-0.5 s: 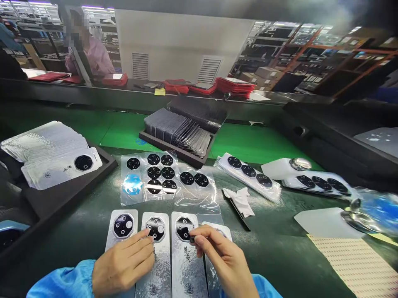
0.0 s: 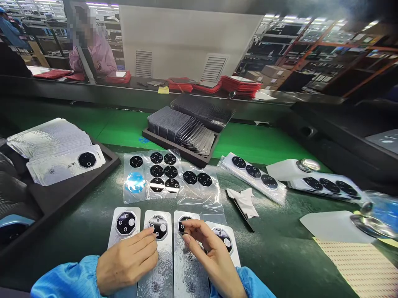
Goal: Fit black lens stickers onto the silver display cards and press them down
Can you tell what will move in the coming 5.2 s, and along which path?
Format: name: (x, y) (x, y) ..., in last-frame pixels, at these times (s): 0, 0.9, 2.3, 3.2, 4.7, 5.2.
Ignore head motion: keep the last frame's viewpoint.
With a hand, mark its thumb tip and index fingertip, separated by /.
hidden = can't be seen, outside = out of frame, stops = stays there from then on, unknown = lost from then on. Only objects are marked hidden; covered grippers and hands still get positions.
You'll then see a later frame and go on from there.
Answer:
small thin black pick: (183, 228) (162, 227) (158, 230) (179, 216) hidden hidden
left hand: (154, 257)/(158, 255) (155, 256)/(157, 254) (154, 255)/(156, 256) (149, 255)/(154, 263) unknown
right hand: (185, 233)/(181, 228) (166, 231)/(159, 234) (165, 228)/(158, 232) (183, 216)/(176, 221) unknown

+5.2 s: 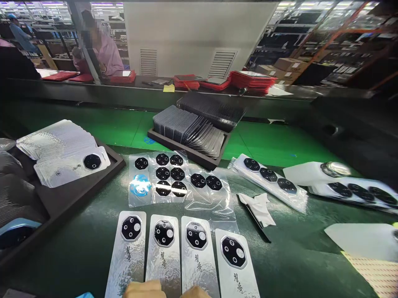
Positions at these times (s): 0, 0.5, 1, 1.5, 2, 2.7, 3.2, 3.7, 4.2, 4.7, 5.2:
small thin black pick: hidden (190, 261) (180, 241) (177, 239) (165, 236) (164, 239) (164, 236) (186, 219) (178, 235) (179, 224) (171, 237)

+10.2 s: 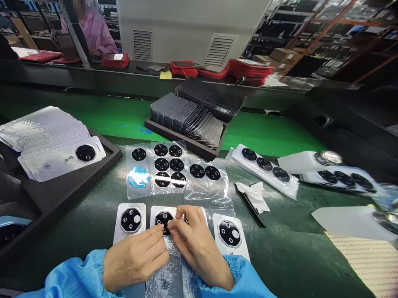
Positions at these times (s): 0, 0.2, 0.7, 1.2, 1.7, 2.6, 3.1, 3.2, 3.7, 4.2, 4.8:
small thin black pick: (169, 228) (166, 229) (170, 228) (183, 213) (196, 202) (208, 200) (209, 205) (209, 205) (210, 213) (227, 207) (226, 203)
left hand: (164, 249)/(164, 251) (164, 248)/(164, 250) (164, 250)/(164, 251) (164, 248)/(162, 253) (160, 244)/(159, 252) (156, 233)/(159, 237) (157, 230)/(161, 236) (157, 230)/(161, 236) (161, 230)/(163, 233) (160, 238)/(161, 214) (161, 239)/(163, 213)
right hand: (177, 226)/(169, 227) (175, 227)/(166, 230) (176, 225)/(166, 229) (191, 211)/(185, 213) (197, 206)/(195, 202) (209, 202)/(206, 200) (209, 204)/(211, 207) (209, 204)/(209, 209) (213, 208)/(209, 218) (226, 207)/(224, 208) (238, 202)/(222, 204)

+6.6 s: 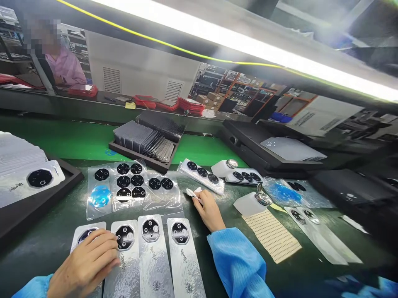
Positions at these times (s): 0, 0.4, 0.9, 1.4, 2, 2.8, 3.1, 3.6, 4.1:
white wiping cloth with black stick: (193, 194) (245, 208) (271, 196) (276, 195) (147, 255) (140, 251) (138, 250) (137, 251) (148, 248)
left hand: (115, 255)/(120, 259) (113, 258)/(120, 257) (110, 256)/(119, 251) (112, 256)/(119, 253) (118, 266)/(120, 261) (115, 266)/(122, 259) stops
right hand: (192, 194)/(194, 199) (251, 209)/(248, 211) (279, 195)/(282, 202) (280, 193)/(286, 202) (147, 251)/(143, 257) (143, 245)/(138, 252) (142, 244)/(137, 250) (143, 245)/(138, 251) (144, 238)/(146, 249)

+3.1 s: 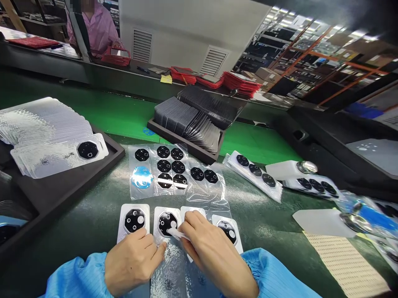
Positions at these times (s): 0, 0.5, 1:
white wiping cloth with black stick: (178, 236) (177, 236) (191, 237)
right hand: (188, 234)/(185, 240) (189, 235)/(186, 241) (192, 229)/(196, 242)

